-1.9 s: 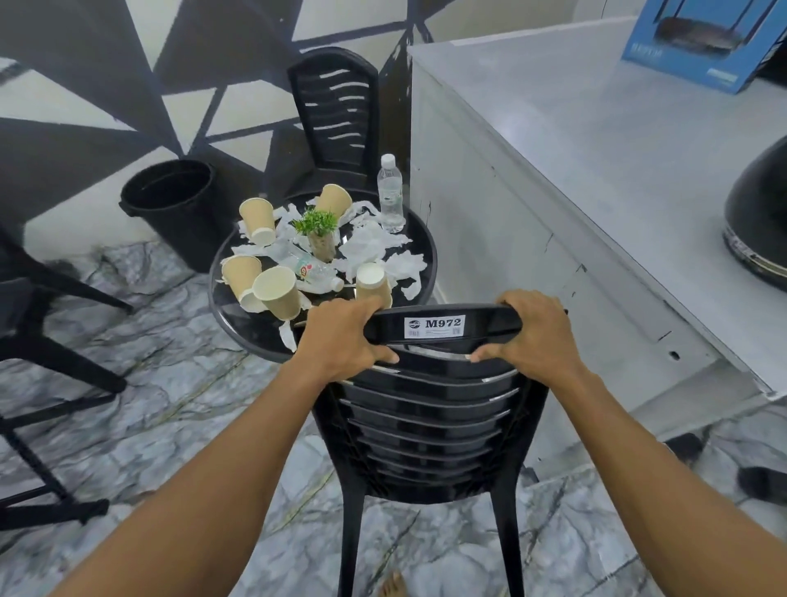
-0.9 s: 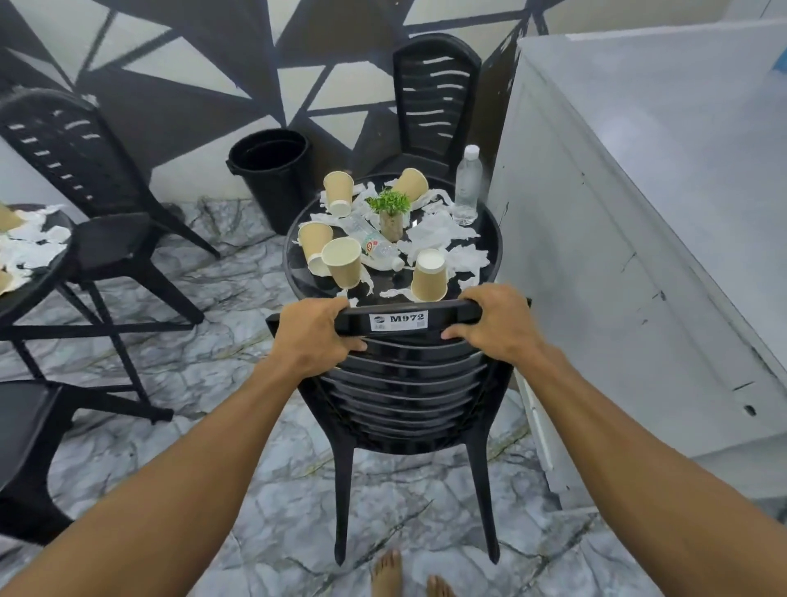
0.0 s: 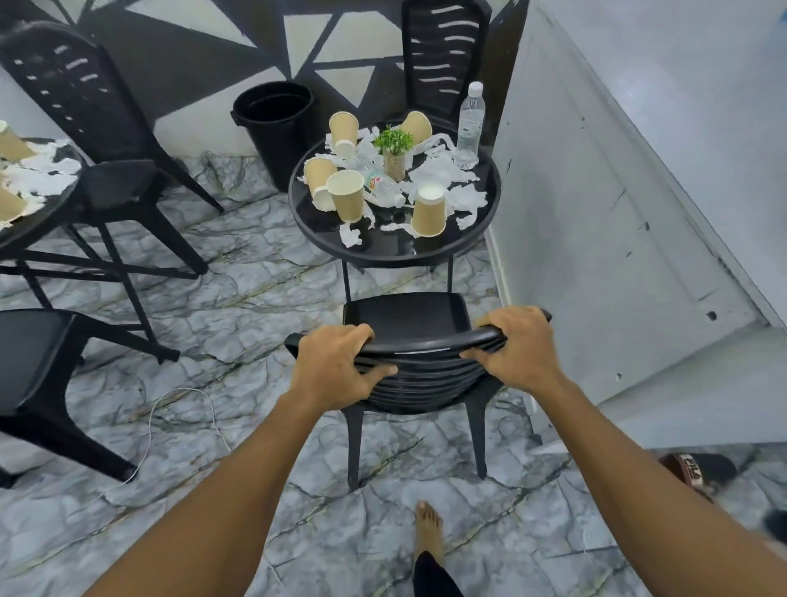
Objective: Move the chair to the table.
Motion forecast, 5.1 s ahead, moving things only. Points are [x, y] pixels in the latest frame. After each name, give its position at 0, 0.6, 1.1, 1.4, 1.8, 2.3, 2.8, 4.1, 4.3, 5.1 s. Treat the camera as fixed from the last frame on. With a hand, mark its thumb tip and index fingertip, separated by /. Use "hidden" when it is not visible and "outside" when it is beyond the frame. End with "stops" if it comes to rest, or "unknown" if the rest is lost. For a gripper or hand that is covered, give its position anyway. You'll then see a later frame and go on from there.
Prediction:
black plastic chair: [412, 363] [412, 426] [415, 417] [415, 429] [411, 426] [420, 442] [426, 438] [437, 377] stops
left hand: [395, 362]/[366, 347] [414, 437]/[382, 430] [400, 401]/[372, 413] [404, 428]/[375, 436] [405, 421]/[371, 431] [408, 436]/[390, 438] [405, 433]/[389, 440] [254, 443]/[248, 411] [176, 433]/[175, 405] [129, 302]/[136, 288]
right hand: [457, 356]/[477, 338] [466, 430]/[493, 434] [458, 403]/[477, 399] [464, 433]/[483, 421] [466, 423]/[487, 417] [469, 435]/[488, 429] [467, 444]/[487, 429] [299, 412]/[316, 400] [213, 420]/[240, 412] [187, 291]/[208, 287]

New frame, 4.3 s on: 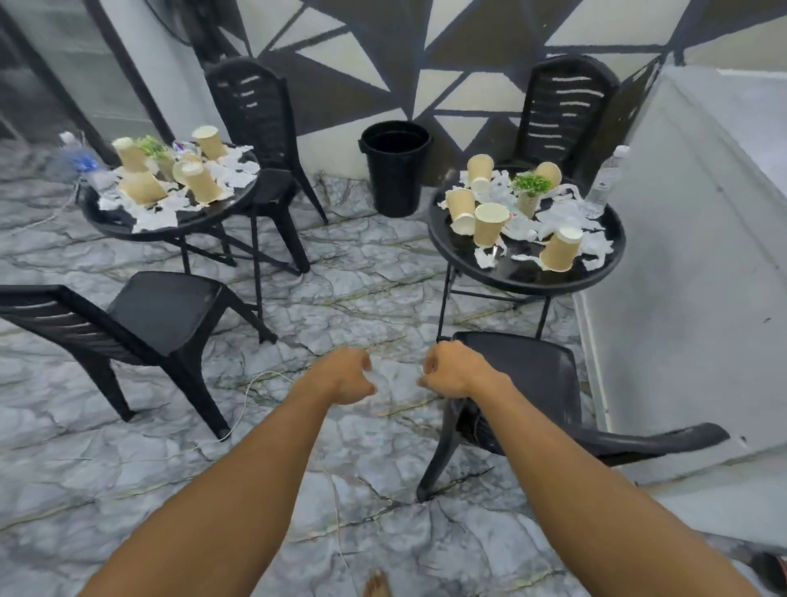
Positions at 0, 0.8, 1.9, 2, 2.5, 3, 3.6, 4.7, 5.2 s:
black plastic chair: [557, 127] [557, 127] [557, 127] [557, 127] [557, 127] [557, 127] [557, 127] [529, 131] [521, 142]
left hand: [376, 386]/[368, 365] [330, 279]/[329, 270] [351, 148]/[354, 146] [361, 142]/[362, 141] [398, 110]/[399, 110] [435, 79]/[440, 81] [503, 55]/[511, 55] [568, 50]/[597, 46] [547, 59]/[570, 56]
right hand: [417, 380]/[432, 379] [375, 279]/[385, 279] [377, 153]/[383, 155] [384, 145]/[390, 148] [416, 110]/[420, 115] [455, 86]/[459, 90] [519, 58]/[529, 60] [553, 45]/[581, 45] [541, 62]/[551, 56]

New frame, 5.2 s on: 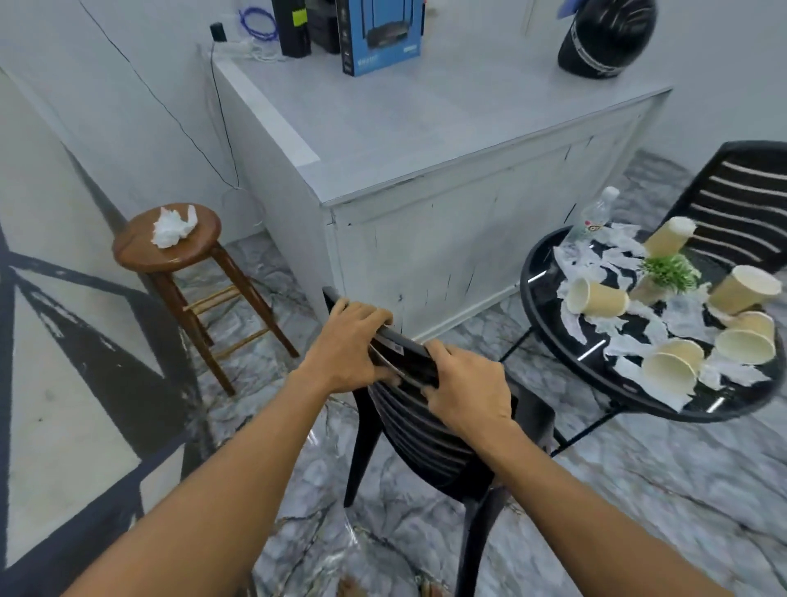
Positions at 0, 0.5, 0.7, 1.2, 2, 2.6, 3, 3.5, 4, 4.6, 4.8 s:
black plastic chair: [437, 425] [473, 426] [453, 416] [434, 397] [436, 381] [497, 410] [514, 413] [523, 399] [524, 390] [511, 400] [500, 411]
left hand: [402, 383]/[388, 330] [438, 366]/[426, 335] [452, 345]/[440, 309] [446, 320]/[435, 277] [444, 287]/[431, 253] [543, 317]/[547, 281] [578, 327]/[586, 290] [573, 317]/[577, 286] [569, 308]/[575, 279] [543, 320]/[543, 291] [516, 338]/[511, 306]
right hand: [426, 388]/[432, 356] [519, 381]/[529, 360] [529, 356]/[539, 331] [492, 344]/[518, 295] [490, 284]/[525, 277] [595, 343]/[651, 364] [630, 378]/[684, 372] [639, 360]/[678, 368] [633, 353]/[670, 353] [595, 372]/[638, 383] [570, 393]/[617, 407]

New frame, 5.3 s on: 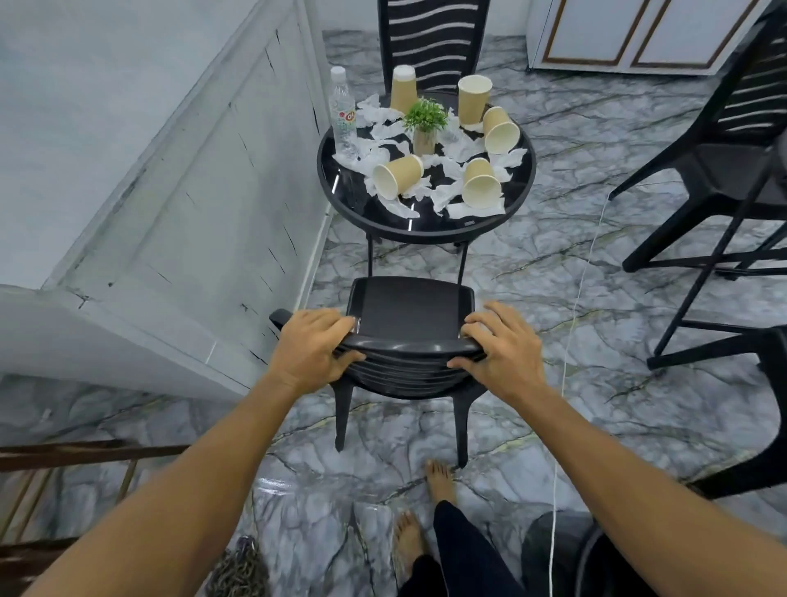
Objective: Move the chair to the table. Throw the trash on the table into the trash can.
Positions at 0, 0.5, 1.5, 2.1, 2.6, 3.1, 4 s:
left hand: [363, 352]/[345, 326] [374, 390]/[353, 384] [376, 345]/[359, 352] [389, 319]/[373, 327] [511, 244]/[495, 220] [547, 177]/[521, 160] [501, 149]/[476, 142]
right hand: [450, 361]/[469, 333] [440, 394]/[454, 384] [445, 359]/[458, 358] [447, 340]/[458, 351] [548, 245]/[548, 235] [575, 176]/[568, 165] [510, 117]/[514, 105]

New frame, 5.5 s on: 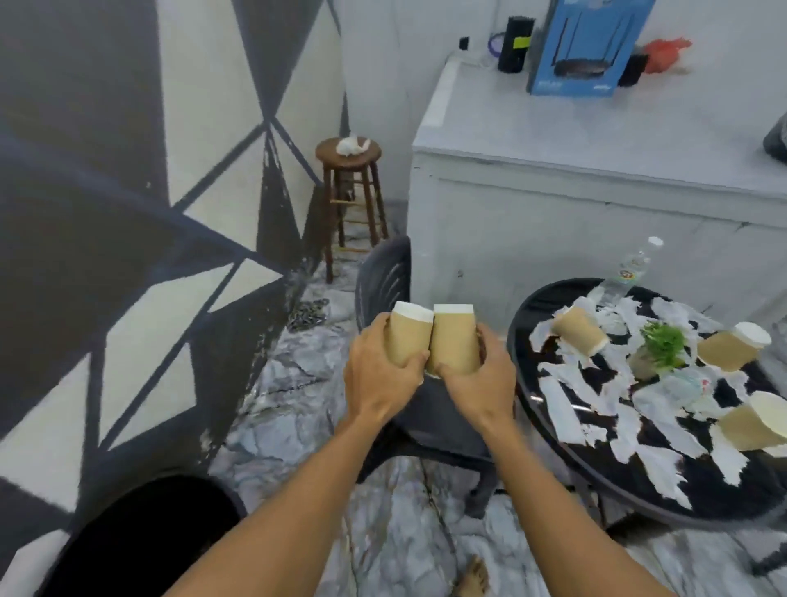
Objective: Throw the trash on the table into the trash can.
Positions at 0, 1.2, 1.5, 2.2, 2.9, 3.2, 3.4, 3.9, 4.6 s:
brown paper cup: [579, 330] [579, 330] [579, 330] [579, 330] [589, 330] [581, 343] [578, 344] [596, 333] [524, 334]
clear plastic water bottle: [676, 391] [676, 391] [676, 391] [676, 391] [693, 380] [686, 385] [688, 387] [711, 372] [614, 314]
left hand: [425, 353]/[392, 314] [99, 579]/[59, 572] [215, 475]/[200, 449] [613, 384]/[602, 353] [613, 343]/[625, 319] [585, 341]/[613, 323] [580, 340]/[606, 326] [612, 343]/[610, 315] [564, 342]/[529, 305]
right hand: [434, 363]/[465, 326] [160, 536]/[172, 492] [269, 455]/[277, 415] [654, 399]/[653, 379] [668, 371]/[708, 378] [660, 372]/[711, 392] [665, 380]/[708, 396] [693, 383]/[720, 380] [602, 349]/[621, 315]

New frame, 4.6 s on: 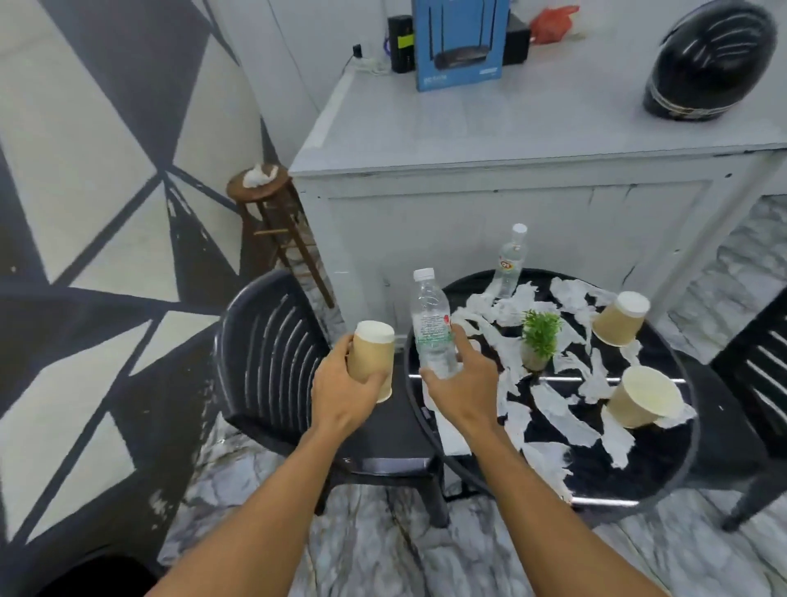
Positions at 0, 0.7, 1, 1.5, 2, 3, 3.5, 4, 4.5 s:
brown paper cup: [371, 358] outside outside outside outside hidden hidden hidden hidden
clear plastic water bottle: [433, 327] [2, 537] outside outside outside hidden hidden hidden hidden
brown paper cup: [643, 398] [643, 398] [643, 398] [643, 398] [643, 398] [643, 398] [643, 398] [643, 398] [647, 378]
left hand: [386, 367]/[354, 333] outside outside outside outside [236, 484]/[228, 453] [531, 424]/[520, 391] [619, 381]/[614, 350] [640, 323]/[637, 300]
right hand: [423, 367]/[438, 328] [47, 571]/[47, 516] outside outside outside [291, 465]/[299, 448] [584, 428]/[583, 401] [675, 382]/[675, 365] [650, 383]/[651, 354]

